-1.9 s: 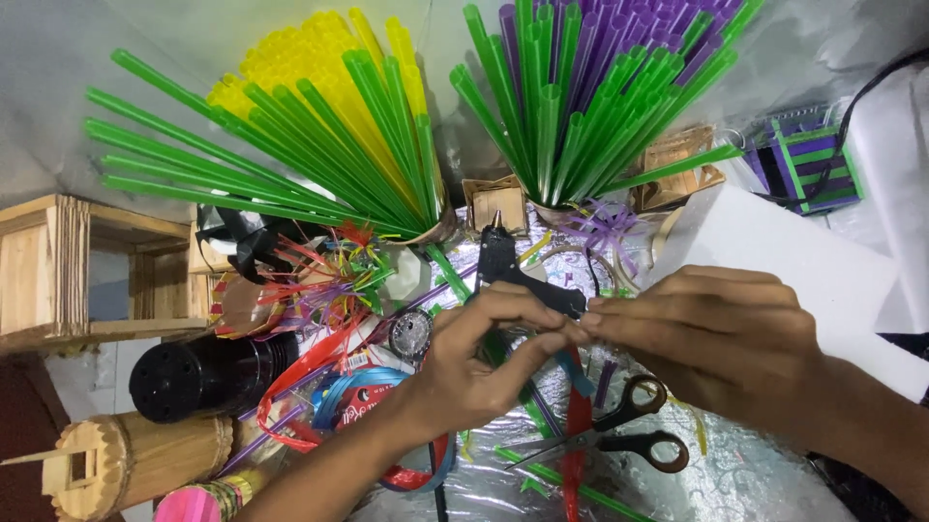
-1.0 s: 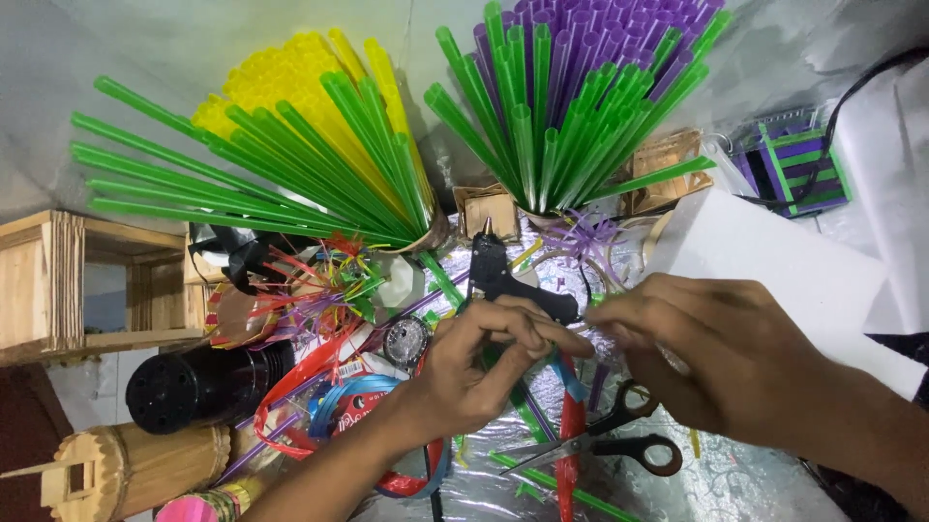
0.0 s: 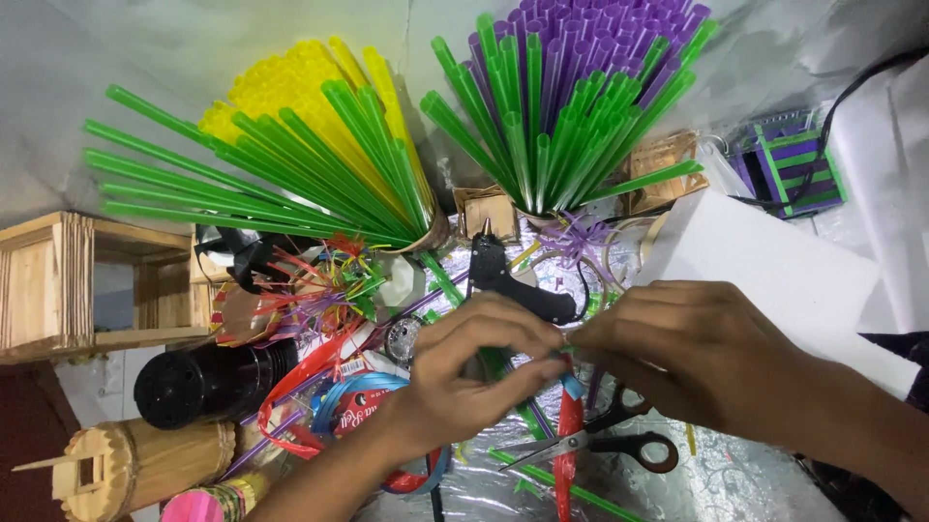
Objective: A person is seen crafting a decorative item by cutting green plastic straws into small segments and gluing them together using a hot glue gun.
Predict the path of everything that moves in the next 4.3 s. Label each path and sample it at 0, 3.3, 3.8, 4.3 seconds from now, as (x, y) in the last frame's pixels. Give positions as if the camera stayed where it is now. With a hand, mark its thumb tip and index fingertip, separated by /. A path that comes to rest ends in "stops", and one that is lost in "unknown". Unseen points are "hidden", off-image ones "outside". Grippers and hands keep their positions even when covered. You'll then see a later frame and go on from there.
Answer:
right hand: (582, 373)/(569, 351) (596, 381)/(599, 365) (595, 381)/(592, 381) (569, 422)/(568, 422)

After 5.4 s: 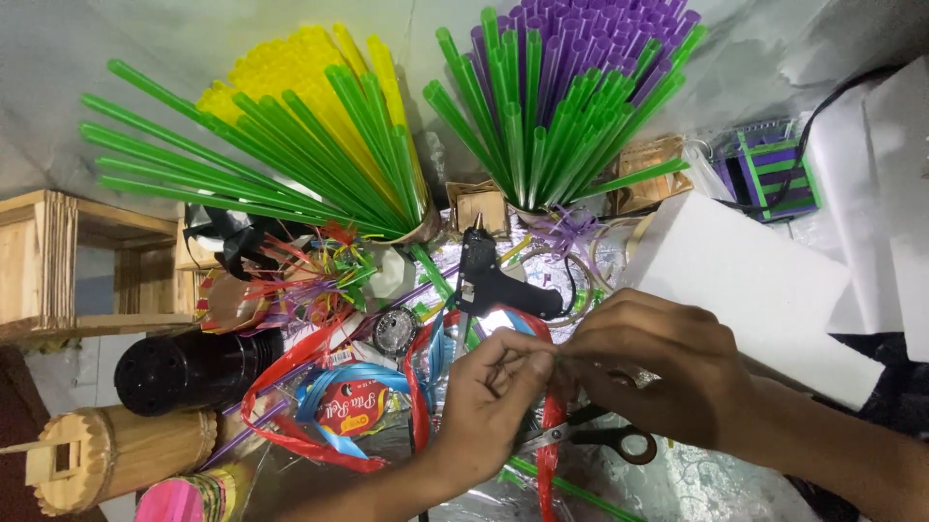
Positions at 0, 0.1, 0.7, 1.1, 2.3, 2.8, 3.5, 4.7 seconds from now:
short green straw piece: (559, 352) (559, 353) (562, 358) (566, 359) (551, 366) (543, 359) (524, 360) (611, 338)
left hand: (546, 359)/(558, 359) (549, 362)/(557, 359) (557, 375)/(558, 354) (561, 381)/(562, 364) (548, 366)/(557, 352) (536, 354)/(548, 328) (509, 346)/(525, 328) (594, 345)/(601, 327)
right hand: (568, 371)/(556, 348) (565, 365)/(557, 352) (565, 375)/(561, 347) (567, 363)/(577, 365) (581, 360)/(596, 349) (589, 356)/(561, 345) (569, 388)/(586, 389) (615, 360)/(612, 335)

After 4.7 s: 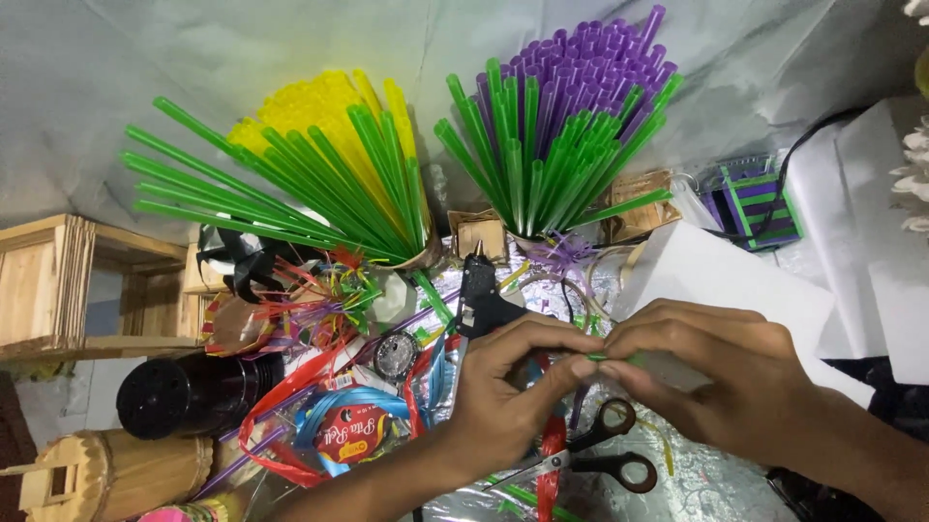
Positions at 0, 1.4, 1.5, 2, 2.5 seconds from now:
left hand: (591, 363)/(597, 346) (569, 361)/(573, 351) (568, 365)/(565, 353) (567, 366)/(562, 355) (556, 357)/(578, 363)
right hand: (611, 377)/(608, 353) (583, 377)/(587, 354) (582, 380)/(590, 354) (580, 385)/(583, 353) (582, 378)/(583, 358)

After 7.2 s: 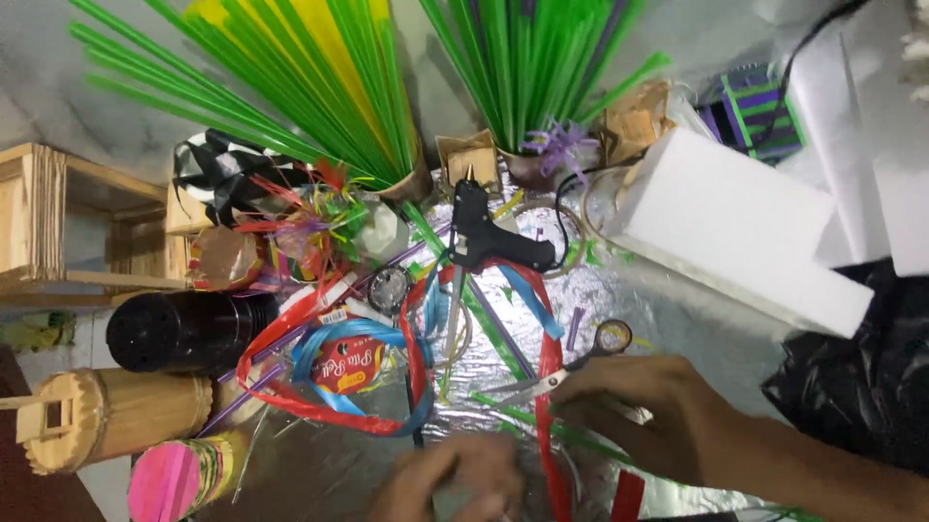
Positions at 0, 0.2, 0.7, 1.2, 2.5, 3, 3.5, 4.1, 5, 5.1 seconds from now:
short green straw piece: hidden (545, 423) (502, 392) hidden hidden (528, 344) (529, 309) (530, 296) (518, 305) (512, 293)
black-handled scissors: (563, 377) (563, 377) (552, 404) (549, 408) (583, 355) (622, 325) (602, 319) (611, 325) (561, 320) (541, 343)
left hand: (508, 484)/(515, 455) (541, 446)/(548, 404) (466, 394)/(469, 380) (486, 460)/(485, 453) (539, 443)/(542, 417) (520, 352)/(533, 335) (500, 305)/(504, 296) (511, 321)/(509, 310) (511, 330)/(500, 325) (503, 318)/(499, 307)
right hand: (569, 413)/(553, 404) (558, 431)/(563, 420) (548, 441)/(548, 400) (549, 428)/(538, 400) (565, 357)/(561, 332) (596, 349)/(592, 305) (560, 336)/(550, 306) (586, 323)/(556, 300) (565, 334)/(537, 288) (571, 333)/(530, 325)

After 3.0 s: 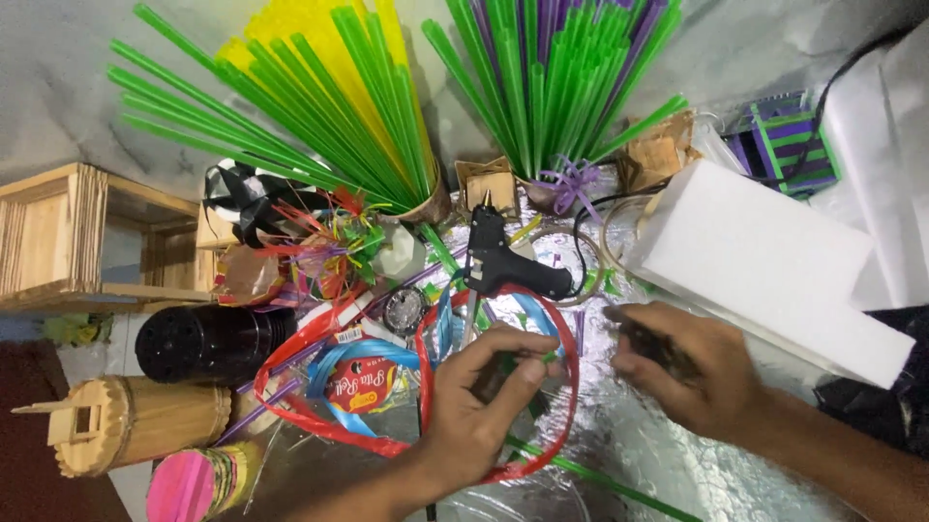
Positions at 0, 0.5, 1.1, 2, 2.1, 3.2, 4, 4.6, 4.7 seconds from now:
short green straw piece: (547, 357) (550, 321) (552, 307) (539, 316) (533, 303) (551, 320) stops
black-handled scissors: (646, 342) (625, 335) (634, 342) (582, 334) (561, 356) (594, 327) stops
left hand: (539, 364)/(553, 347) (521, 315)/(525, 306) (531, 332)/(529, 320) (530, 340)/(520, 335) (523, 328)/(520, 316) (539, 336)/(545, 326) stops
right hand: (618, 365)/(616, 319) (581, 350)/(571, 319) (608, 338)/(578, 313) (586, 348)/(559, 300) (592, 348)/(549, 337) (582, 345)/(573, 290) (584, 342)/(573, 297) stops

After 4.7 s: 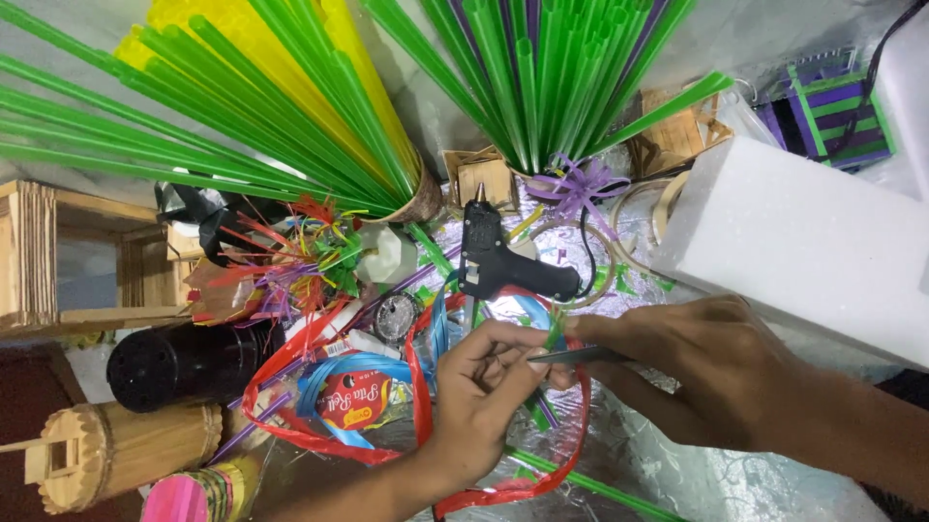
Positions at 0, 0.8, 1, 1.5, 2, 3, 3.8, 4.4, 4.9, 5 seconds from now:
short green straw piece: (553, 335) (551, 341) (552, 338) (558, 329) (560, 321) (562, 321) (541, 314) (553, 327) stops
black-handled scissors: (598, 354) (582, 360) (582, 359) (564, 356) (558, 352) (560, 339) (600, 330) (587, 348) (595, 351) (595, 354)
left hand: (541, 360)/(547, 345) (543, 362)/(545, 348) (545, 362)/(548, 348) (546, 361)/(552, 348) (549, 360)/(552, 345) (551, 362)/(541, 374) (538, 348)/(539, 350) (549, 359)/(547, 348) stops
right hand: (593, 366)/(573, 326) (590, 371)/(575, 342) (590, 369)/(567, 336) (595, 366)/(571, 342) (597, 363)/(573, 350) (626, 331)/(579, 345) (619, 343)/(595, 315) (598, 360)/(571, 317) (600, 367)/(577, 330) (600, 368)/(581, 329)

